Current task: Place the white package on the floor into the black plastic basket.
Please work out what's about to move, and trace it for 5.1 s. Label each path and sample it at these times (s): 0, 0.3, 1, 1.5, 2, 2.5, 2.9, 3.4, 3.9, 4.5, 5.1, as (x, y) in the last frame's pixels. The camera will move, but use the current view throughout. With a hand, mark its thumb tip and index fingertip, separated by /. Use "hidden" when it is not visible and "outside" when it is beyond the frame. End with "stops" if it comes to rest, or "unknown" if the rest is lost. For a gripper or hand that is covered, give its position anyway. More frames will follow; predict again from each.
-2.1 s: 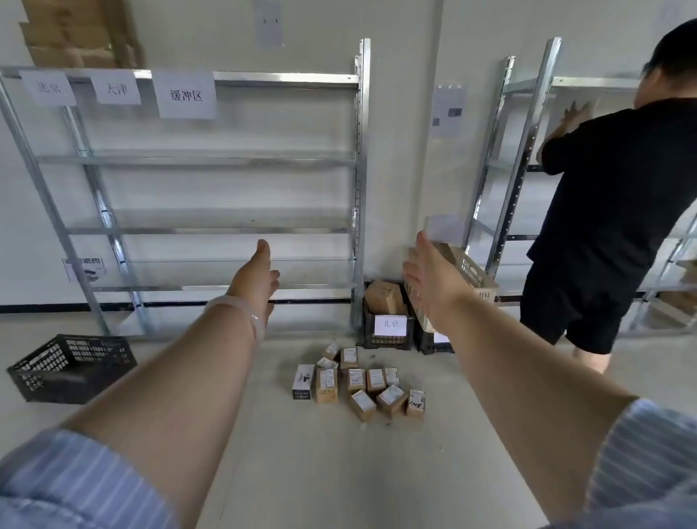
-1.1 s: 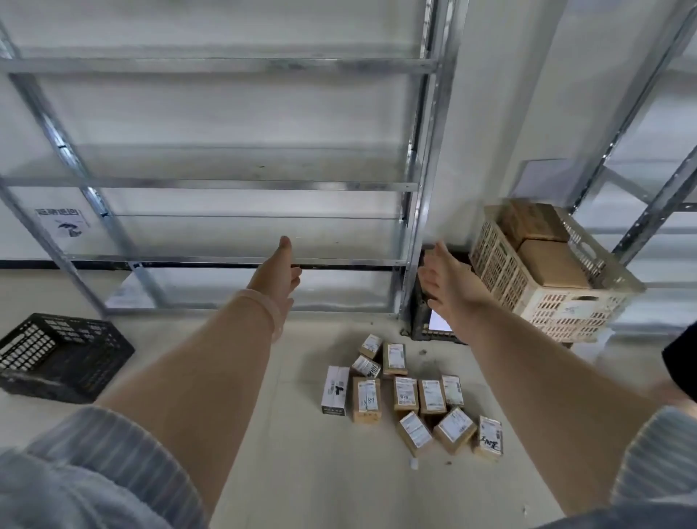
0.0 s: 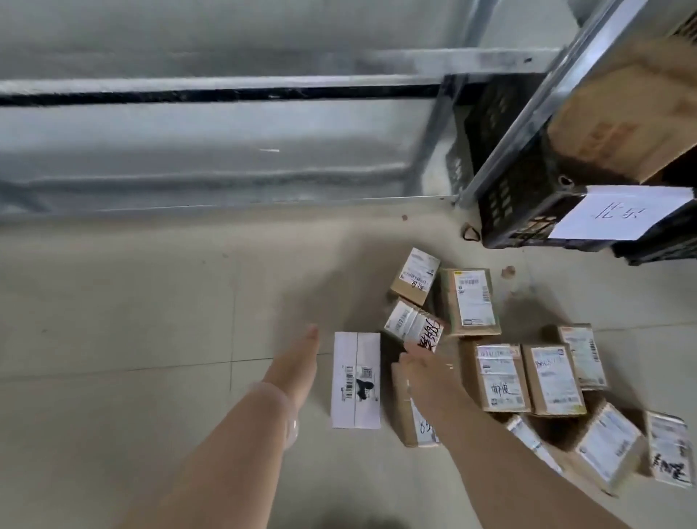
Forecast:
white package with black scribble: (356, 380) (356, 381) (300, 369) outside hidden hidden hidden hidden outside outside outside
left hand: (315, 325)/(312, 333) (332, 371)/(321, 361) (283, 380)/(277, 350) unknown
right hand: (404, 364)/(400, 353) (373, 382)/(380, 377) (318, 371)/(303, 347) outside unknown

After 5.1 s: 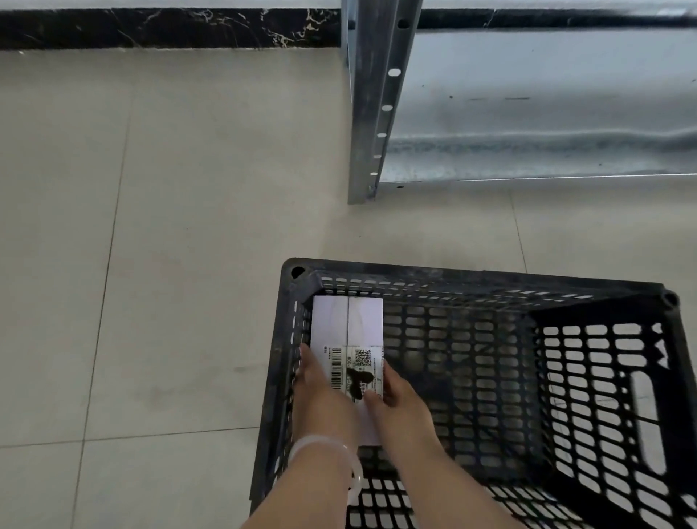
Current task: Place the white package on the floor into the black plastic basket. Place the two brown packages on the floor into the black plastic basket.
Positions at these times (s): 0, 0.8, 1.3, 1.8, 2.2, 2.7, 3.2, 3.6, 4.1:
left hand: (328, 387)/(299, 342) (346, 389)/(301, 351) (362, 356)/(339, 329) unknown
right hand: (369, 389)/(369, 354) (359, 393)/(367, 360) (474, 371)/(462, 353) unknown

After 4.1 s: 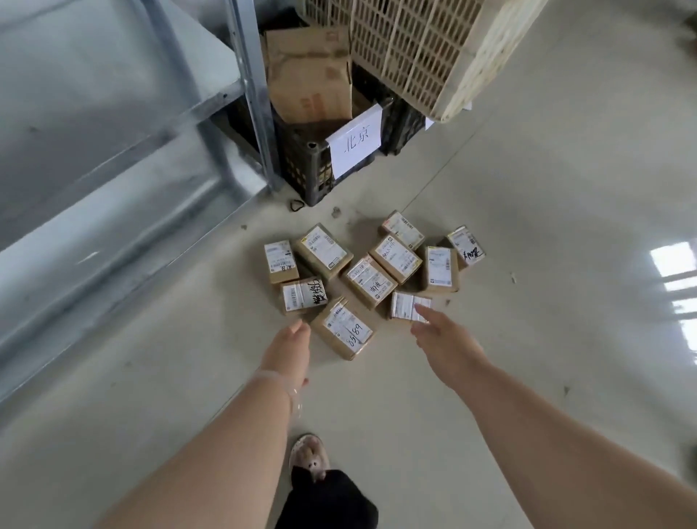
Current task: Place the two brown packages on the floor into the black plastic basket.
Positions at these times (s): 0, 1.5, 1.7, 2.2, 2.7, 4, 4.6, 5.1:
brown package marked 8589: (344, 328) (332, 327) (306, 325) (134, 395) outside hidden hidden outside
left hand: (301, 323)/(303, 321) (322, 337)/(305, 328) (293, 336)/(273, 327) (92, 432)/(76, 413) outside unknown
right hand: (414, 322)/(413, 301) (341, 314)/(339, 310) (316, 310)/(314, 301) (140, 360)/(155, 330) outside unknown

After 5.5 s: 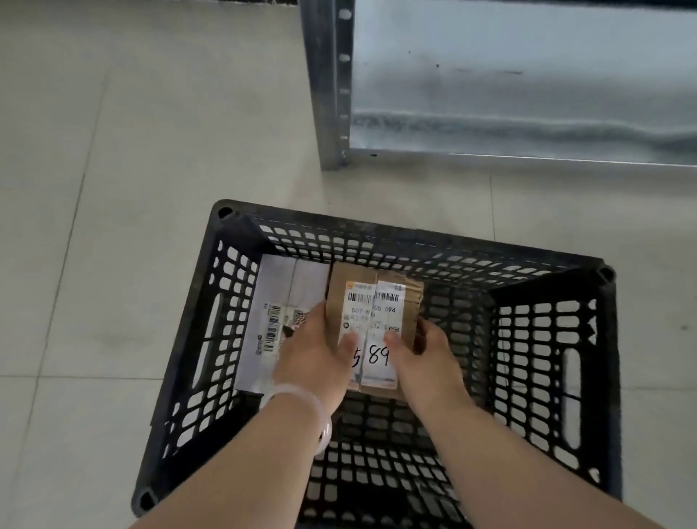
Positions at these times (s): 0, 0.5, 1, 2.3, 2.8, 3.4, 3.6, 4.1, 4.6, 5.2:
brown package marked 8589: (372, 330) (364, 315) (360, 314) (458, 373) stops
left hand: (360, 328)/(343, 307) (347, 315)/(326, 288) (320, 312)/(325, 288) unknown
right hand: (393, 327)/(412, 317) (379, 313)/(401, 299) (398, 306)/(401, 296) unknown

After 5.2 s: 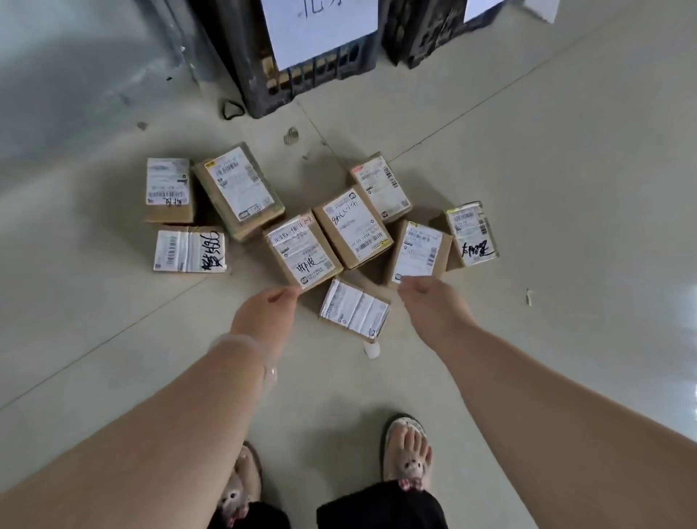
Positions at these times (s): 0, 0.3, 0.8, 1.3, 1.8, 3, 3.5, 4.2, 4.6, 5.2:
small brown package with wide white label: (355, 309) (355, 309) (346, 317) (307, 301) hidden hidden hidden hidden hidden hidden
left hand: (302, 286)/(307, 300) (336, 331)/(311, 326) (334, 328)/(322, 308) (277, 316)/(274, 279) outside unknown
right hand: (406, 283)/(396, 282) (376, 295)/(367, 278) (361, 306)/(358, 295) (327, 291)/(328, 278) unknown

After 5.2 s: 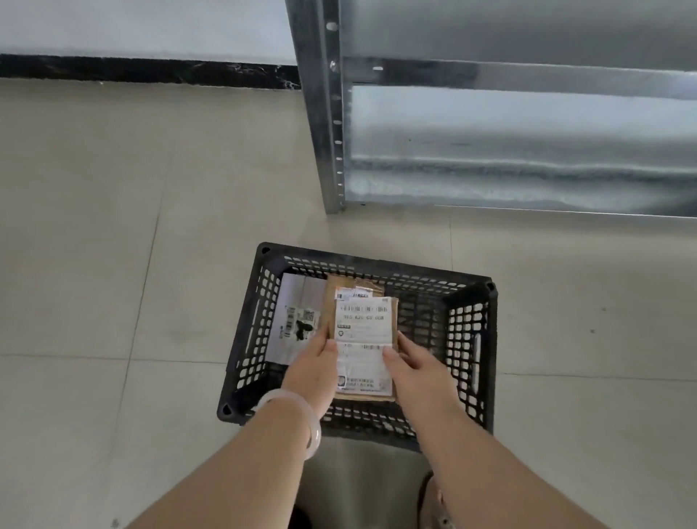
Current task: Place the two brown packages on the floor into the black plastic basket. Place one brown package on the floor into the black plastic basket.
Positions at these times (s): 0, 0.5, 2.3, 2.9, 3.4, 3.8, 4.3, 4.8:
small brown package with wide white label: (364, 347) (285, 303) (330, 275) hidden hidden hidden hidden hidden
left hand: (338, 336)/(347, 315) (270, 301)/(277, 288) (462, 251)/(439, 264) outside unknown
right hand: (386, 345)/(391, 327) (313, 306)/(316, 297) (542, 295)/(512, 314) outside unknown

